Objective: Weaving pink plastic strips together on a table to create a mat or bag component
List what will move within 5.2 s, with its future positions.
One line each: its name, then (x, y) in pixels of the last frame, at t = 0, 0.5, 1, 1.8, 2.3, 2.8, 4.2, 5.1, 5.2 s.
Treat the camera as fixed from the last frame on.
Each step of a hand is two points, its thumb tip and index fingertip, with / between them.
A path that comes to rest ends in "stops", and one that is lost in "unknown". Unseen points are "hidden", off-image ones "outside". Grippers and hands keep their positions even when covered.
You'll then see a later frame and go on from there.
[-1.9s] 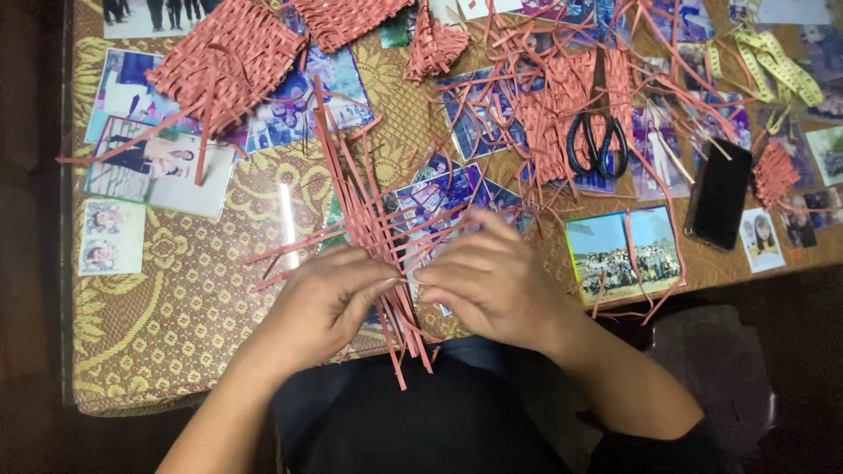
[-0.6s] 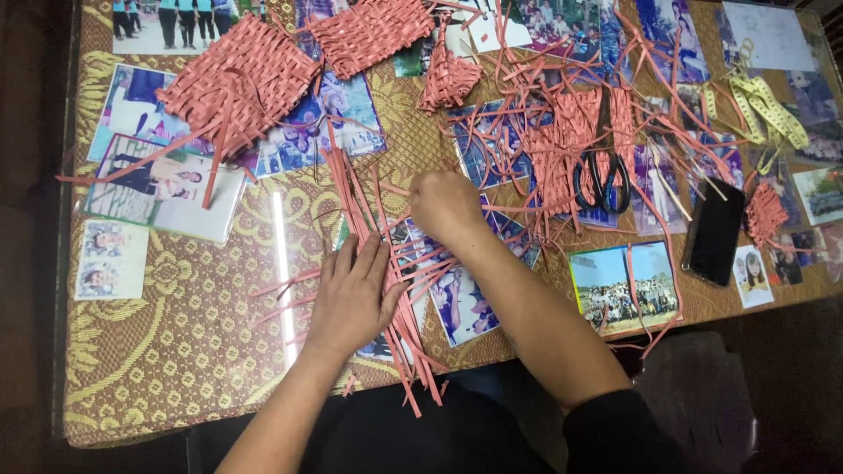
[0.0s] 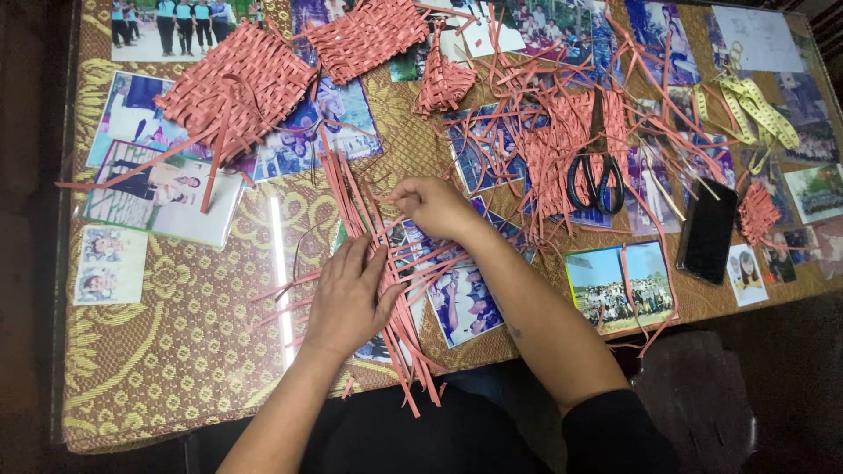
single pink plastic strip: (385, 226) (382, 215) (378, 211) (380, 211) (373, 212) stops
right hand: (401, 206)/(391, 205) (399, 210)/(392, 213) (392, 210)/(385, 212) (395, 207)/(391, 211) (391, 213)/(383, 214) (391, 217)/(385, 220) (387, 221)/(380, 223) (381, 219)/(374, 219) (374, 223)/(373, 219)

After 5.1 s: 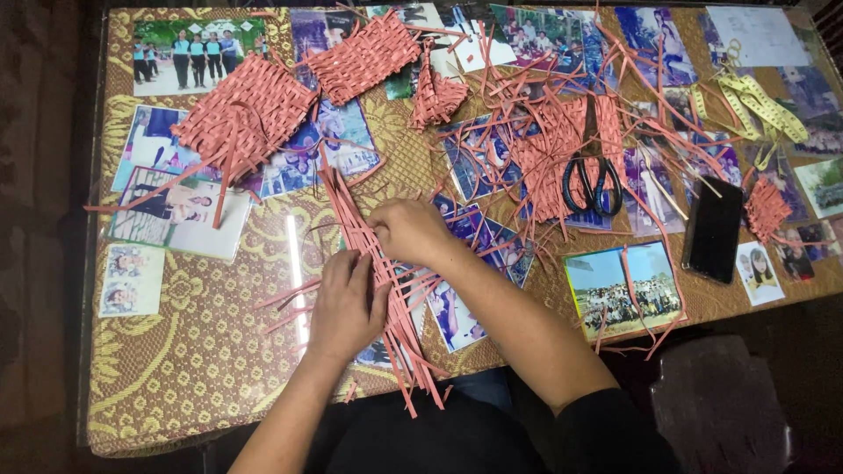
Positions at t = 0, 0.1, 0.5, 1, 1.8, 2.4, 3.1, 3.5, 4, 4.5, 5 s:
single pink plastic strip: (366, 225) (365, 226) (368, 233) (359, 230) (358, 231) (362, 227) (364, 232) (365, 232) (367, 231) (388, 237) (384, 232)
left hand: (391, 285)/(370, 258) (390, 286)/(370, 261) (346, 259)/(332, 242) (345, 231)/(348, 226) (357, 235)/(355, 229) (349, 238)/(344, 236) (353, 240)/(345, 233) (351, 240)/(347, 232) (349, 233)/(355, 229) stops
right hand: (378, 228)/(371, 229) (370, 232)/(369, 229) (372, 239)/(371, 230) (368, 242)/(369, 235) (369, 241)/(364, 232) (370, 242)/(362, 228) (370, 239)/(371, 230) (373, 238)/(371, 234) (373, 236)/(370, 234) (400, 242)/(398, 237) (393, 232)/(391, 233)

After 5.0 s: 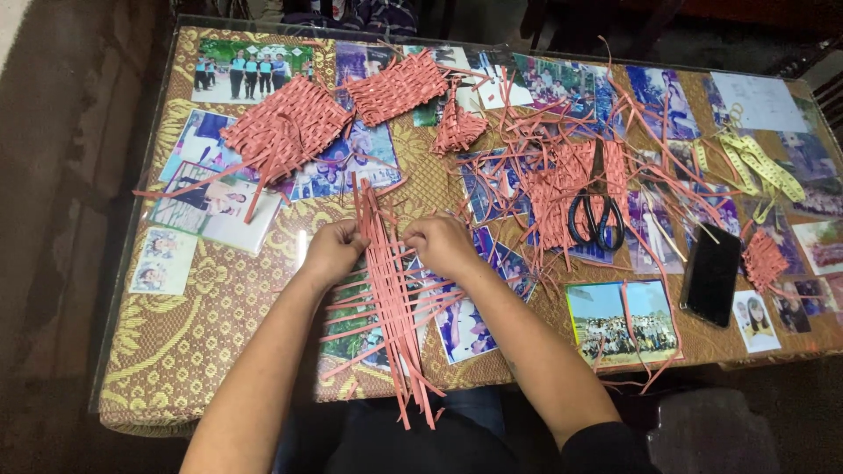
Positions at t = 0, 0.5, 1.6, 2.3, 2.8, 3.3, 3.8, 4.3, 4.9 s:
single pink plastic strip: (399, 241) (392, 243) (389, 245) (391, 242) (394, 242) (395, 239) (398, 237) (416, 245) (400, 240)
left hand: (367, 240)/(375, 241) (367, 242)/(372, 231) (375, 259)/(376, 236) (371, 253)/(361, 227) (375, 249)/(368, 218) (375, 249)/(374, 229) (372, 250)/(379, 236) (370, 252)/(380, 240) (370, 260)/(381, 239)
right hand: (408, 242)/(405, 243) (394, 248)/(394, 242) (391, 249)/(398, 242) (394, 248)/(395, 240) (398, 248)/(400, 238) (401, 246)/(395, 232) (401, 247)/(395, 231) (415, 253)/(419, 244) (417, 241)/(421, 246)

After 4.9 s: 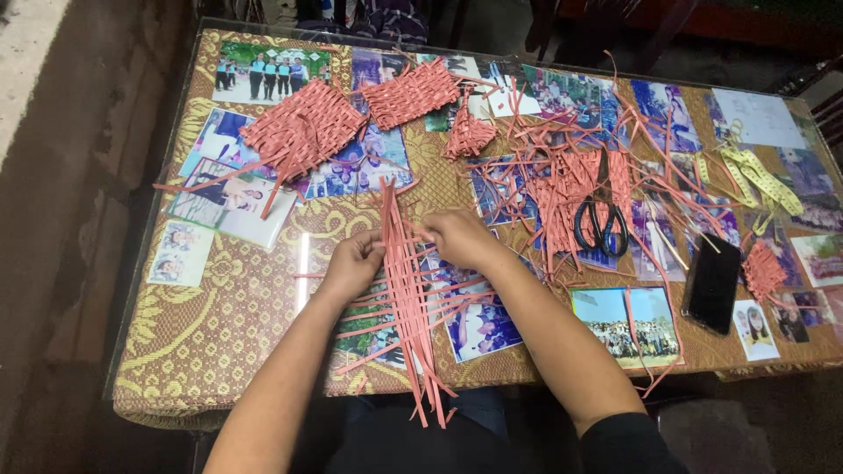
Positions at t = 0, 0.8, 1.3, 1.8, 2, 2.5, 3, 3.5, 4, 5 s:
single pink plastic strip: (414, 238) (414, 246) (406, 250) (376, 258) (369, 257) (359, 258) (359, 257) (348, 262) (340, 259) (336, 267)
left hand: (384, 257)/(395, 236) (441, 319)/(412, 278) (440, 318)/(413, 280) (439, 319)/(412, 279) (437, 316)/(411, 278) (432, 315)/(409, 278) (434, 316)/(410, 278) (432, 314)/(410, 278) (411, 299)/(404, 268) (404, 275)/(386, 258)
right hand: (430, 239)/(434, 245) (433, 242)/(433, 245) (432, 247)/(430, 244) (421, 250)/(419, 252) (423, 249)/(426, 249) (419, 244)/(423, 246) (434, 243)/(437, 244) (424, 245)/(426, 246) (411, 263)/(410, 247) (417, 255)/(414, 250)

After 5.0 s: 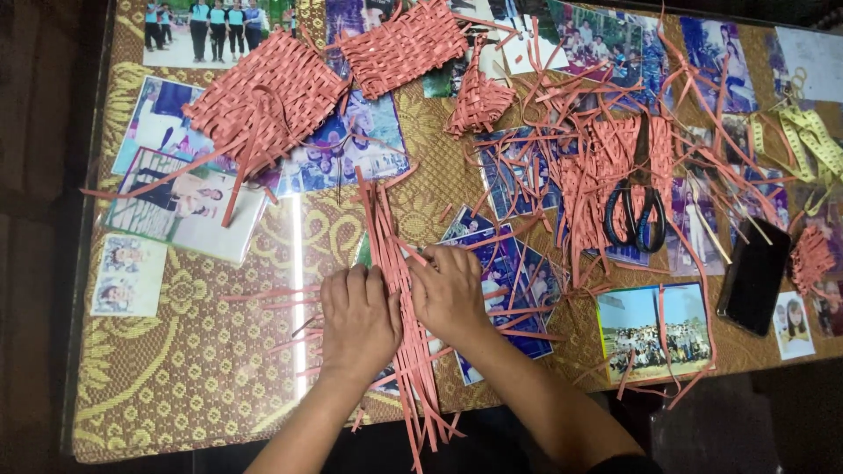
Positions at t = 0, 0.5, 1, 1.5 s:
right hand: (414, 272)/(410, 265) (417, 274)/(413, 269) (412, 278)/(409, 268) (403, 288)/(398, 272)

